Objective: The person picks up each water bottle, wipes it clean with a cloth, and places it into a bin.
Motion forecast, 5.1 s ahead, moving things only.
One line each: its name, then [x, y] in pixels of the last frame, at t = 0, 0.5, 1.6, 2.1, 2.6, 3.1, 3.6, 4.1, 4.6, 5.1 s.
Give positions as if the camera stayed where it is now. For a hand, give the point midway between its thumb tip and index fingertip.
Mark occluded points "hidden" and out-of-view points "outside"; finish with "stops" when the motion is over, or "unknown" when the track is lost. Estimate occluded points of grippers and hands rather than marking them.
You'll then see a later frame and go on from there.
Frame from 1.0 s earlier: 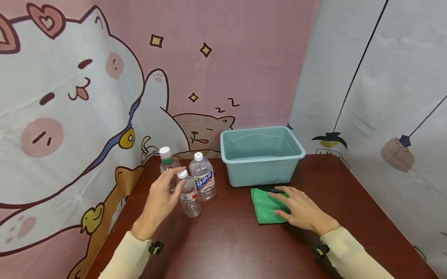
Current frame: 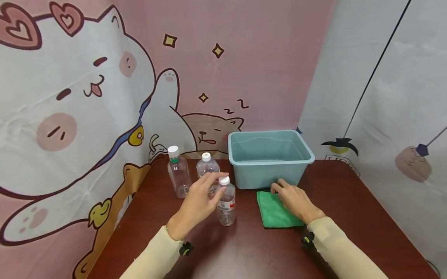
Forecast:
small clear bottle with red and white label: [226, 203] [236, 199] [240, 200] stops
green cloth: [277, 211] [273, 209] [257, 196] [255, 200] [262, 217] [262, 220] [262, 208] [257, 194] [264, 202] [264, 219]
left hand: [232, 182] [243, 180] [246, 180] stops
right hand: [280, 196] [276, 209] [259, 186] [254, 189] [256, 206] [256, 210] [258, 194] [254, 181] [258, 192] [257, 211]

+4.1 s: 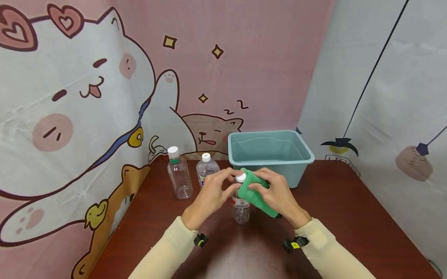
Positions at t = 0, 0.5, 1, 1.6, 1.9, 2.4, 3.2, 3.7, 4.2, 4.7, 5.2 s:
green cloth: [257, 195] [264, 202] [264, 220] [263, 219] [264, 210] [260, 196] [265, 209] [264, 222] [264, 218] [261, 197] [262, 196]
right hand: [254, 182] [258, 192] [257, 212] [256, 208] [257, 199] [255, 184] [259, 198] [257, 216] [257, 207] [256, 185] [257, 183]

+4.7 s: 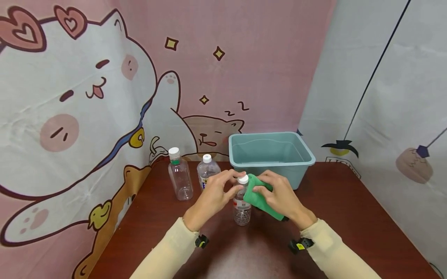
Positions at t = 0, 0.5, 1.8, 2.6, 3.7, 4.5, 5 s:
green cloth: [262, 198] [262, 197] [258, 192] [264, 213] [264, 208] [260, 194] [264, 211]
right hand: [257, 187] [258, 184] [255, 180] [258, 203] [258, 196] [254, 184] [258, 201]

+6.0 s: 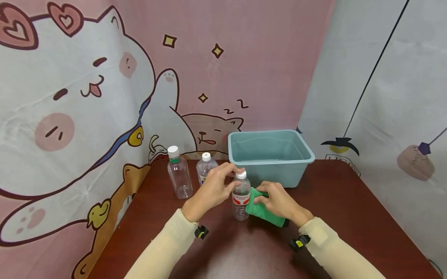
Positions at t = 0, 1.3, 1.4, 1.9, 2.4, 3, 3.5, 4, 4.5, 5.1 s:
green cloth: [264, 209] [263, 203] [263, 208] [263, 220] [263, 220] [264, 213] [263, 200] [259, 192] [261, 193] [266, 190]
right hand: [257, 199] [258, 193] [258, 197] [256, 212] [256, 212] [257, 202] [258, 188] [253, 180] [257, 180] [266, 177]

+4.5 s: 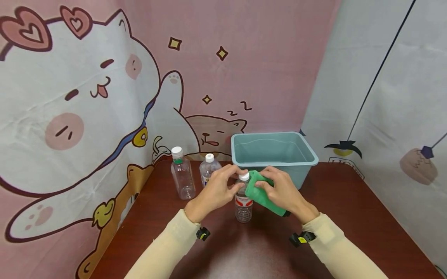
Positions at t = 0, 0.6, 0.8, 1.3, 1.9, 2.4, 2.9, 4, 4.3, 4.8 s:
green cloth: [264, 195] [268, 191] [269, 191] [266, 190] [259, 192] [263, 199] [263, 214] [264, 216] [263, 209] [259, 195]
right hand: [260, 181] [269, 179] [270, 178] [266, 177] [254, 179] [258, 189] [258, 205] [257, 205] [257, 197] [255, 183]

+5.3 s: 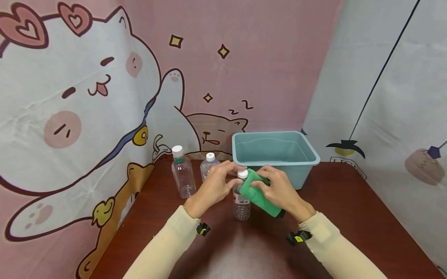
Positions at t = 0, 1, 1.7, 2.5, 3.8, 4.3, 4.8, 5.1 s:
green cloth: [259, 194] [263, 216] [263, 220] [264, 202] [264, 200] [264, 215] [263, 221] [263, 220]
right hand: [256, 182] [260, 209] [262, 213] [258, 189] [259, 189] [259, 207] [263, 214] [263, 212]

